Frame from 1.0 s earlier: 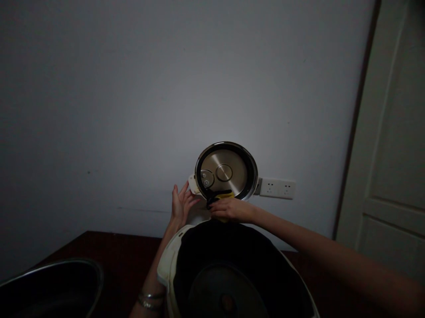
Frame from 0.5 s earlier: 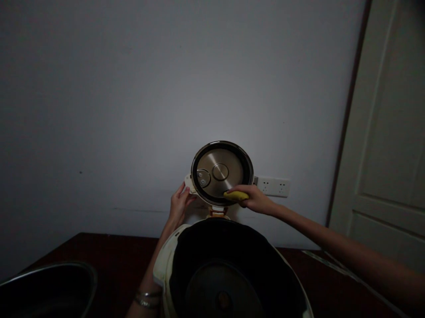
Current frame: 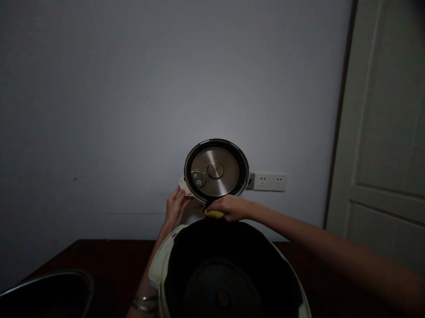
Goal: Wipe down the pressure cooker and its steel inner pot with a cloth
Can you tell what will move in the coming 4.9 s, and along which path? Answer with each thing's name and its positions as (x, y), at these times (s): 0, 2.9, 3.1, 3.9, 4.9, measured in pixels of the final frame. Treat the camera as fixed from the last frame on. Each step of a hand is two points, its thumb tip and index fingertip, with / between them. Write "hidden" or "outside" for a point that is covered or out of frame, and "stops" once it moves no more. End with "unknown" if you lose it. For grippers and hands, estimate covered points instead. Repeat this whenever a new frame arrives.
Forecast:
yellow and black cloth: (214, 212) hidden outside stops
white and brown pressure cooker: (224, 261) (224, 261) (224, 261) (229, 257) (232, 280)
left hand: (186, 190)/(185, 183) (176, 177)/(181, 181) (177, 172)/(182, 180) (191, 167)/(197, 184) (190, 187)/(199, 184)

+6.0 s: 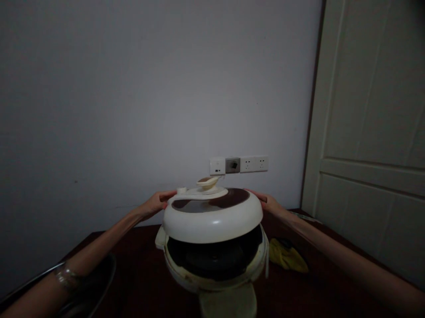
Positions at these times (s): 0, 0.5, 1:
left hand: (173, 206)/(182, 193) (171, 216)/(184, 197) (170, 218)/(183, 196)
right hand: (256, 203)/(242, 190) (259, 222)/(244, 197) (259, 228)/(243, 199)

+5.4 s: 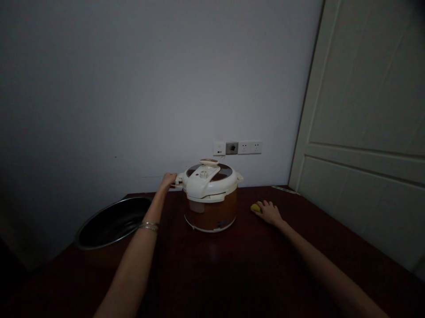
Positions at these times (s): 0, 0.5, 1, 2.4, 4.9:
yellow and black cloth: (256, 208) (246, 198) (233, 184) (205, 193) (237, 218)

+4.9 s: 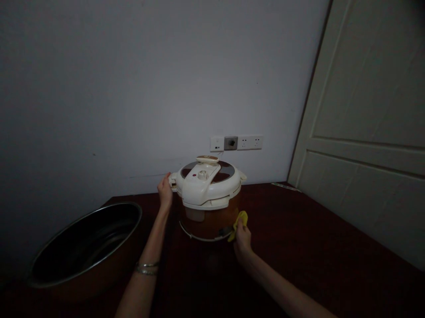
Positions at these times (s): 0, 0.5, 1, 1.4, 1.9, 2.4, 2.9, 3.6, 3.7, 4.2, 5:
yellow and black cloth: (240, 222) (195, 254) (215, 269) (204, 280) (178, 225) (194, 237) (231, 270) (213, 251) (224, 249) (218, 249) (259, 232)
left hand: (167, 177)/(170, 172) (167, 176)/(169, 171) (188, 229)/(187, 219) (197, 270)/(197, 268) (180, 225)/(180, 216) (202, 249)/(193, 228) (229, 279)/(237, 254) (205, 244)/(200, 244) (217, 243)/(210, 244) (209, 241)/(205, 242) (199, 229)/(195, 237)
right hand: (237, 216)/(230, 219) (199, 247)/(195, 249) (215, 255)/(207, 255) (203, 266)/(198, 267) (230, 263)/(223, 264) (228, 268)/(222, 268) (240, 255)/(233, 239) (220, 246)/(223, 249) (230, 241)/(234, 245) (223, 239)/(227, 241) (251, 220)/(249, 222)

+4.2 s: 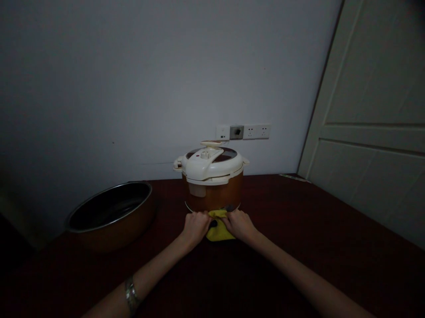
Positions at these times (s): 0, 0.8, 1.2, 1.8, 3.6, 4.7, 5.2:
yellow and black cloth: (218, 225) (259, 213) (248, 189) (246, 206) (181, 191) (206, 222) (255, 224)
left hand: (210, 217)/(206, 219) (200, 203)/(197, 212) (179, 194)/(183, 200) (186, 200)/(189, 211) (186, 188)/(187, 189) (205, 215)/(208, 217) (253, 216)/(257, 212)
right hand: (223, 217)/(227, 221) (251, 202)/(250, 205) (244, 188)/(245, 185) (240, 204)/(241, 206) (242, 228)/(240, 229) (241, 230)/(239, 231) (267, 215)/(260, 204)

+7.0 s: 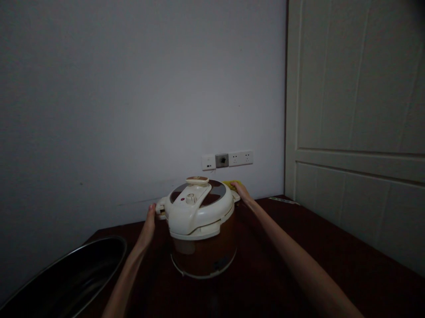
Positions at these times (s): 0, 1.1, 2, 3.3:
yellow and black cloth: hidden (238, 208) (224, 281) hidden

